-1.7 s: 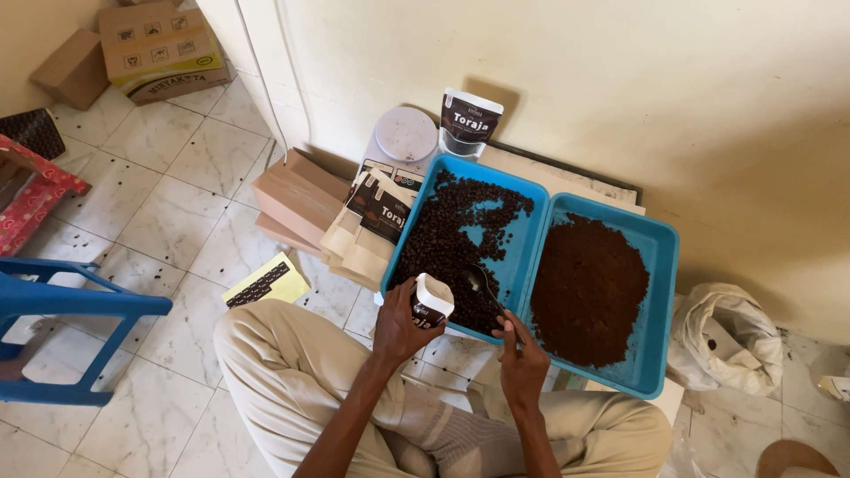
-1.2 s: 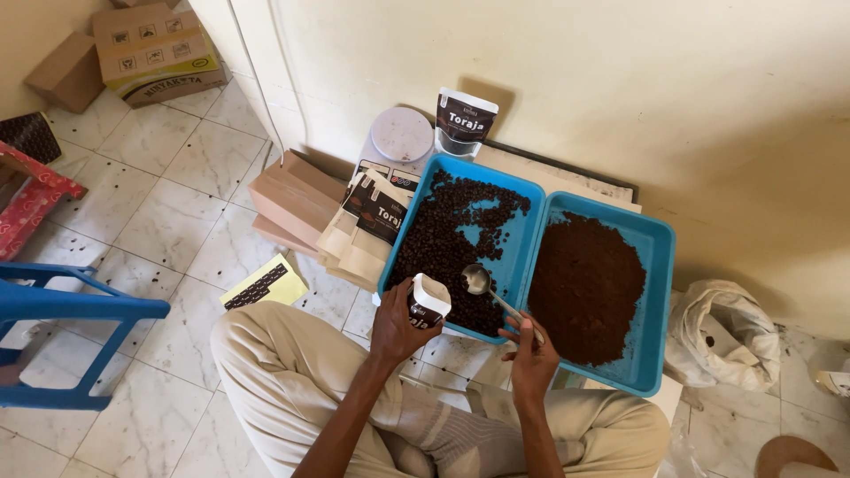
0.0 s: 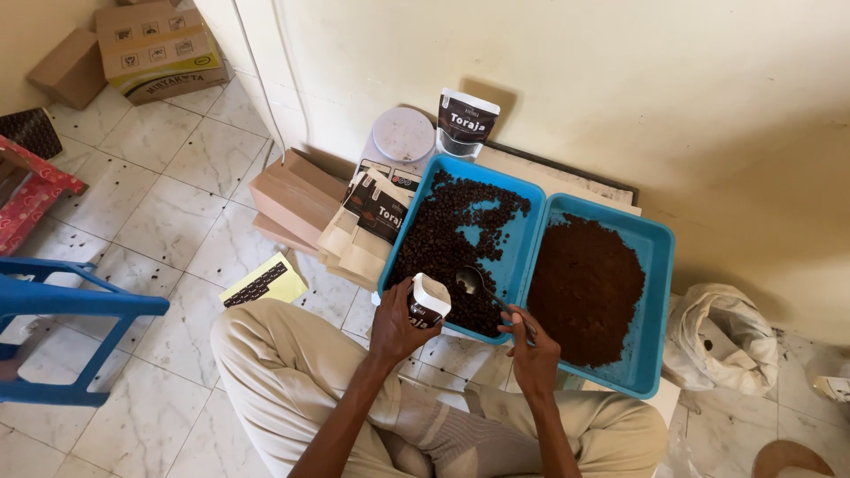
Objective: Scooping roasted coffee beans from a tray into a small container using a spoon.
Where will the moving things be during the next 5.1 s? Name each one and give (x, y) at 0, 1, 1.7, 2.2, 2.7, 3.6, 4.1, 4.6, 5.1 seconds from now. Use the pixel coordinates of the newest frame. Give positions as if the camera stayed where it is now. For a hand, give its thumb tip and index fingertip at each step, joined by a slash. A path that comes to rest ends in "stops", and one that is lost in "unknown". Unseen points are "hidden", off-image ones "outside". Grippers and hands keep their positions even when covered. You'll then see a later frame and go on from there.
long metal spoon: (493, 300) (496, 300) (497, 300) (500, 303) (517, 301) (490, 304) (489, 303) (496, 302) (516, 302)
right hand: (512, 320)/(512, 306) (516, 323)/(516, 308) (518, 321)/(517, 309) (526, 321)/(522, 308) (547, 326)/(545, 313) (495, 334)/(501, 315) (500, 330)/(503, 314) (524, 323)/(520, 311) (533, 334)/(538, 319)

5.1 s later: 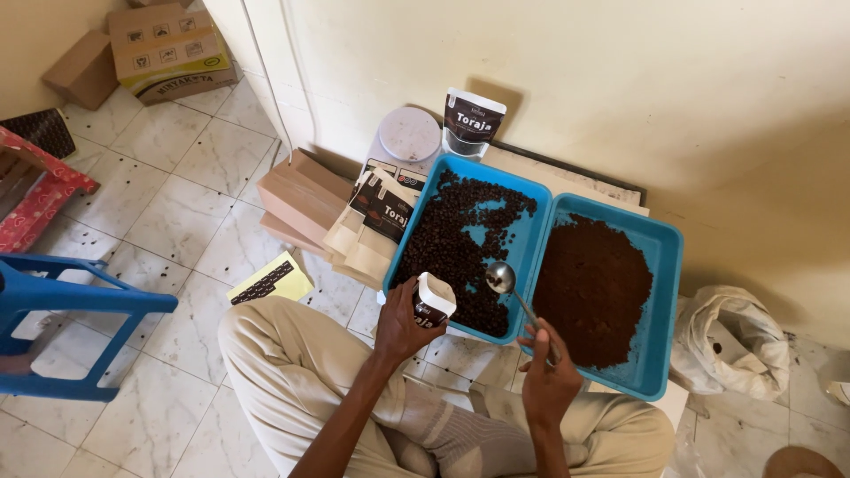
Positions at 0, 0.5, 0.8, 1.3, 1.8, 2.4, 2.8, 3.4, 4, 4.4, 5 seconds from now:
open brown and white coffee pouch: (433, 301) (429, 310) (420, 382) (408, 328) (412, 310) (418, 299) (422, 302) (424, 305) stops
long metal spoon: (521, 303) (516, 304) (536, 310) (531, 305) (523, 294) (489, 305) (497, 306) (499, 296) (517, 303) (496, 310) (493, 300)
left hand: (445, 324)/(417, 277) (441, 334)/(413, 283) (429, 369)/(406, 331) (438, 338)/(398, 291) (431, 330)/(395, 286) (434, 319)/(401, 276) (435, 324)/(406, 277) (435, 328)/(411, 280) stops
right hand: (537, 335)/(543, 320) (529, 350)/(536, 333) (549, 348)/(555, 334) (542, 340)/(549, 325) (528, 316)/(533, 303) (504, 338)/(508, 323) (510, 336)/(515, 320) (512, 325)/(516, 307) (546, 338)/(547, 324) (508, 359)/(511, 340) (500, 327)/(505, 310)

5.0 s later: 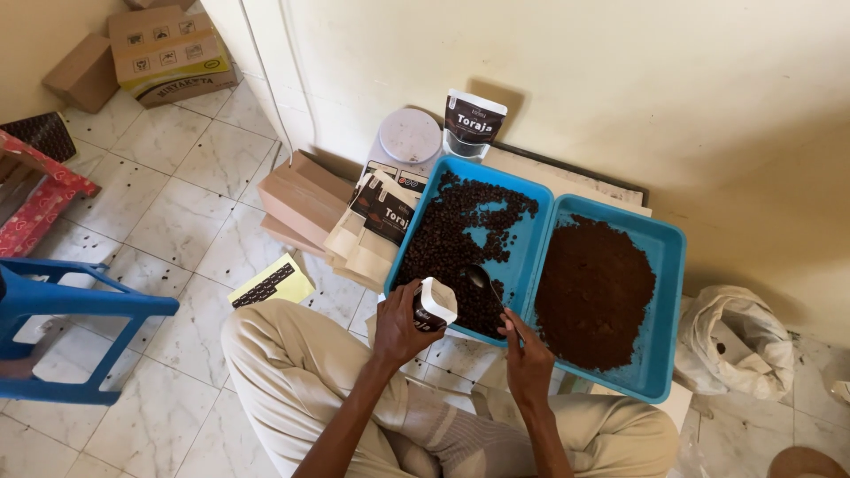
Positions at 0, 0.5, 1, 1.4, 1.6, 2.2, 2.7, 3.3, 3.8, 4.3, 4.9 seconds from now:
open brown and white coffee pouch: (434, 305) (434, 304) (436, 304) (436, 304) (436, 304) (432, 304) (434, 303) (436, 305) (435, 307) (436, 302) (431, 330)
long metal spoon: (497, 300) (496, 303) (505, 298) (523, 303) (496, 309) (500, 309) (497, 311) (505, 314) (507, 312) (523, 307) (535, 306)
left hand: (441, 330)/(420, 281) (442, 330)/(421, 280) (443, 330)/(421, 280) (444, 329)/(421, 280) (443, 328)/(421, 280) (441, 329)/(419, 280) (442, 328)/(420, 279) (443, 330)/(422, 281) (443, 332)/(422, 283) (445, 327)/(421, 279) (452, 353)/(414, 293)
right hand: (504, 328)/(508, 310) (511, 329)/(512, 313) (536, 320)/(531, 308) (551, 332)/(551, 319) (518, 355)/(520, 338) (509, 346)/(516, 327) (509, 348)/(515, 331) (525, 341)/(523, 326) (535, 337)/(532, 324) (551, 341)/(549, 328) (581, 364)/(574, 345)

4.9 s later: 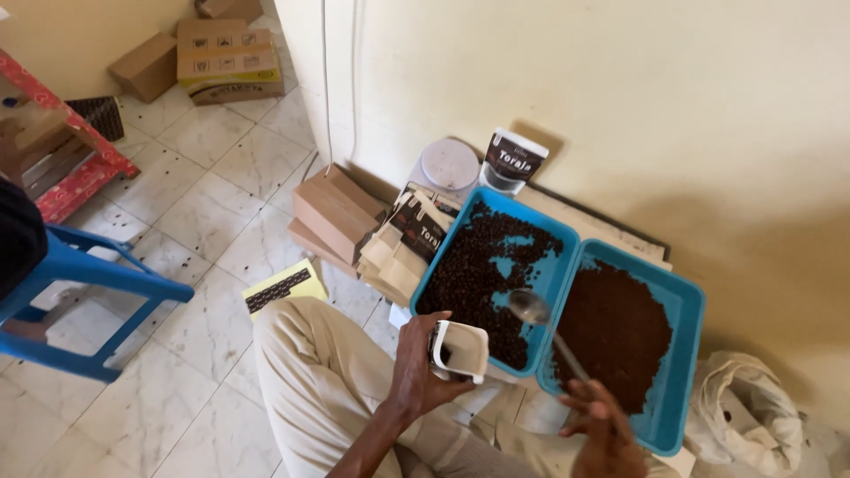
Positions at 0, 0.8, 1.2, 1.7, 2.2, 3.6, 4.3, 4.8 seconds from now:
open brown and white coffee pouch: (460, 353) (408, 325) (407, 331) (433, 338) (424, 331) (448, 324) (451, 323) (455, 326)
long metal spoon: (560, 345) (556, 344) (560, 266) (545, 238) (483, 210) (525, 335) (534, 333) (534, 336)
left hand: (475, 378)/(449, 314) (446, 341)/(413, 293) (435, 347)/(401, 301) (445, 362)/(420, 313) (441, 353)/(411, 306) (459, 347)/(435, 300) (459, 347)/(439, 299) (458, 351)/(443, 301)
right hand: (602, 408)/(594, 390) (576, 370)/(580, 357) (571, 268)/(575, 262) (547, 238)/(557, 240) (484, 211)/(484, 208) (547, 376)/(546, 359) (556, 360)/(553, 346) (560, 357)/(553, 346)

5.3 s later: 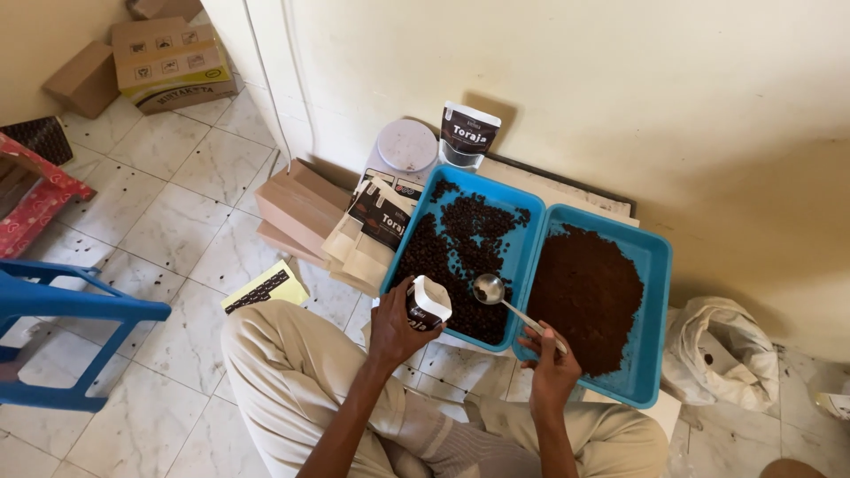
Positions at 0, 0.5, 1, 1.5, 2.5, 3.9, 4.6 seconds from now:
long metal spoon: (514, 311) (479, 313) (503, 311) (488, 305) (495, 301) (488, 307) (485, 307)
right hand: (547, 334)/(542, 323) (500, 359)/(503, 340) (510, 347)/(515, 331) (494, 341)/(500, 324) (516, 324)/(510, 312) (499, 352)/(504, 335) (495, 333)/(497, 320)

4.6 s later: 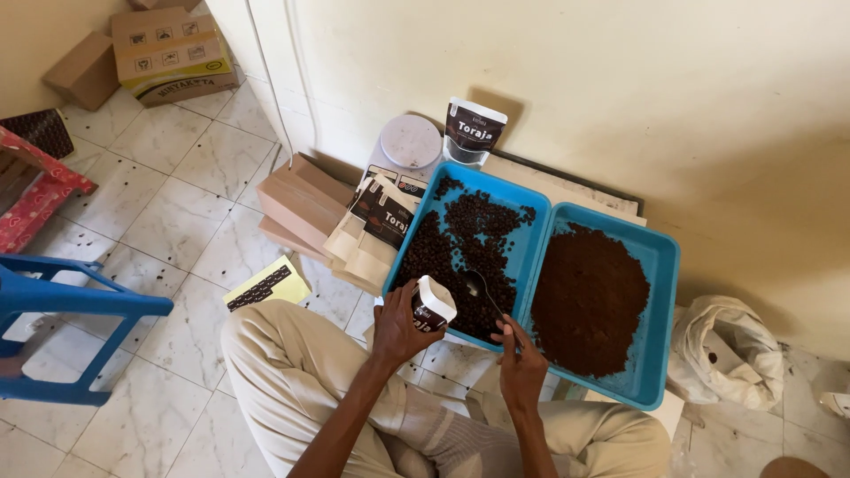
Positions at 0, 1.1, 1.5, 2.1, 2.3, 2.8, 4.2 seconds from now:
open brown and white coffee pouch: (433, 305) (434, 306) (433, 308) (420, 357) (407, 347) (409, 315) (426, 304)
long metal spoon: (493, 305) (516, 302) (515, 312) (534, 317) (533, 320) (530, 275) (491, 309)
left hand: (443, 330)/(416, 280) (444, 331)/(418, 282) (442, 332)/(418, 281) (466, 365)/(407, 324) (446, 354)/(400, 306) (432, 329)/(398, 284) (440, 322)/(413, 280)
right hand: (503, 331)/(505, 318) (537, 334)/(540, 320) (531, 356)/(535, 340) (554, 354)/(555, 344) (550, 353)/(553, 342) (537, 297)/(543, 283) (509, 337)/(506, 323)

